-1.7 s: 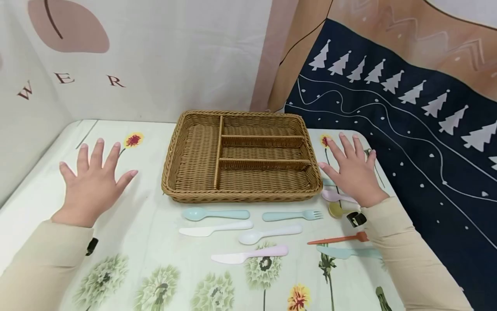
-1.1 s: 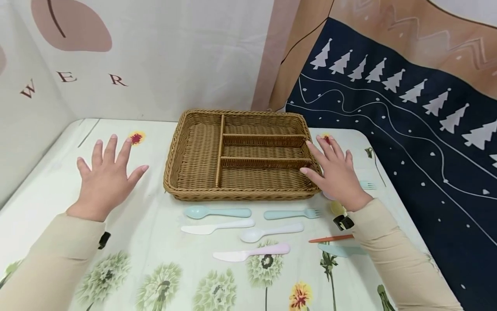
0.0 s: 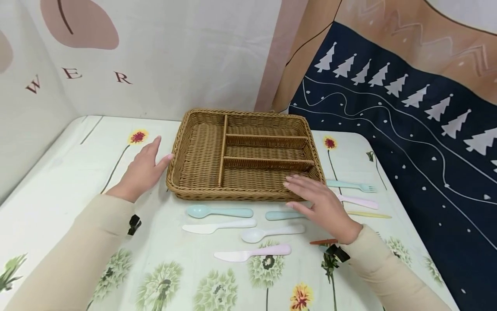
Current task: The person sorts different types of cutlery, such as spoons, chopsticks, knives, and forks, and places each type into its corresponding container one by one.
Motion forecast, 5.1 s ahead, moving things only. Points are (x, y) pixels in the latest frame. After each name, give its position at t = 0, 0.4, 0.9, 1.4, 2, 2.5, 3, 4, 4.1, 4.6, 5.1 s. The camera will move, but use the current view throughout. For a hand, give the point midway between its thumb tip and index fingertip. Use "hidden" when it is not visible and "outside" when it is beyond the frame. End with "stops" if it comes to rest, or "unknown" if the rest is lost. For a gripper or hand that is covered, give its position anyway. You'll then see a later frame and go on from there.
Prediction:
mint green plastic fork: (293, 215) (293, 215) (293, 215) (293, 215) (294, 216) (291, 218) (285, 191) (268, 167) (267, 170) (261, 182) (261, 184)
left hand: (157, 144) (162, 142) (167, 144) (170, 147) stops
right hand: (280, 196) (281, 207) (283, 213) (288, 215) (293, 217) (291, 220) (284, 195) (266, 170) (264, 172) (256, 183) (254, 184)

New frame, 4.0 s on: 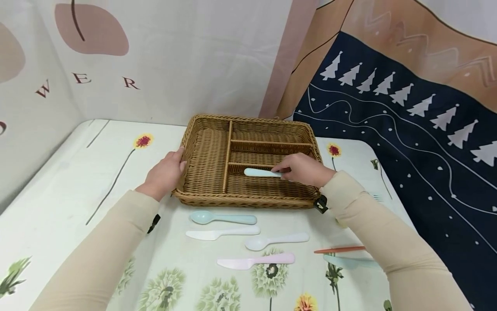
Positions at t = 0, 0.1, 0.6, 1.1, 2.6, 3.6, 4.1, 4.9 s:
mint green plastic fork: (273, 174) (272, 176) (265, 188) stops
orange fork: (346, 250) (346, 250) (346, 250) (346, 250) (346, 250) (346, 250) (346, 250) (365, 256)
right hand: (270, 176) (268, 178) (260, 189) (259, 190) (299, 169) (335, 206) (337, 229) (337, 249)

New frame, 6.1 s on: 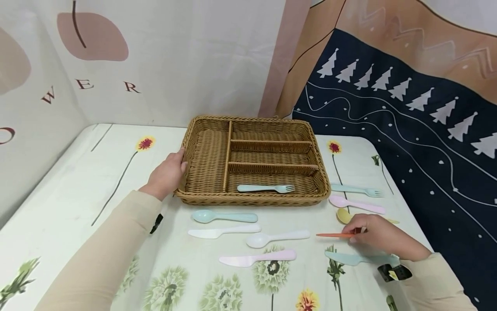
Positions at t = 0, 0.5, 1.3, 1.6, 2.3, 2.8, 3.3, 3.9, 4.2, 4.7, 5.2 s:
orange fork: (349, 236) (347, 210) (317, 177) (303, 173) (271, 176) (265, 183) (265, 186) (266, 192) (268, 193) (272, 192) (272, 192)
right hand: (339, 239) (337, 213) (310, 181) (295, 176) (264, 178) (256, 185) (255, 188) (255, 193) (256, 191) (264, 176) (288, 160)

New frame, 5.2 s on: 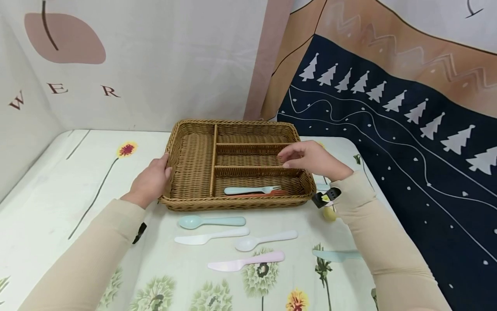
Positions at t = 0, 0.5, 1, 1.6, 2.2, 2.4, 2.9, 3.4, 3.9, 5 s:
mint green plastic fork: (325, 187) (325, 187) (325, 187) (325, 187) (336, 188) (337, 188) (337, 187) (335, 183) (343, 169) (317, 154)
right hand: (274, 162) (298, 160) (313, 167) (323, 176) (324, 185) (325, 189) (325, 190) (327, 187) (335, 172) (308, 151)

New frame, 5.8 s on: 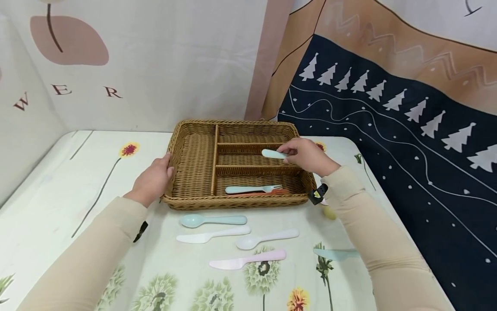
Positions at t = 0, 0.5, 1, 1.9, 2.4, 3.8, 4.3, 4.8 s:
mint green plastic fork: (285, 156) (272, 160) (260, 168) (254, 180) (252, 185) (256, 186) stops
right hand: (275, 157) (260, 161) (249, 170) (241, 182) (240, 187) (239, 177) (243, 182) (249, 201)

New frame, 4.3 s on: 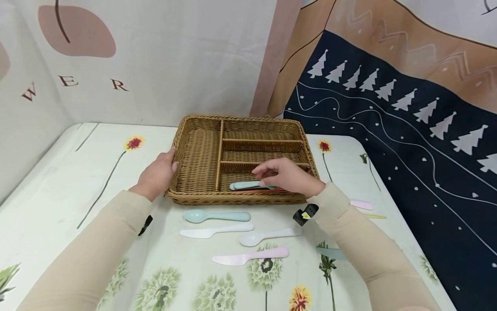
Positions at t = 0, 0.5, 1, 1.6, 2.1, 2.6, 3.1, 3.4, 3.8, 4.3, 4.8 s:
white plastic spoon: (269, 235) (269, 235) (269, 235) (269, 235) (271, 235) (271, 235) (267, 223) (269, 192) (271, 166) (273, 146) (269, 137)
right hand: (249, 179) (254, 199) (259, 218) (263, 235) (267, 236) (268, 235) (264, 223) (266, 192) (267, 168) (269, 147) (264, 138)

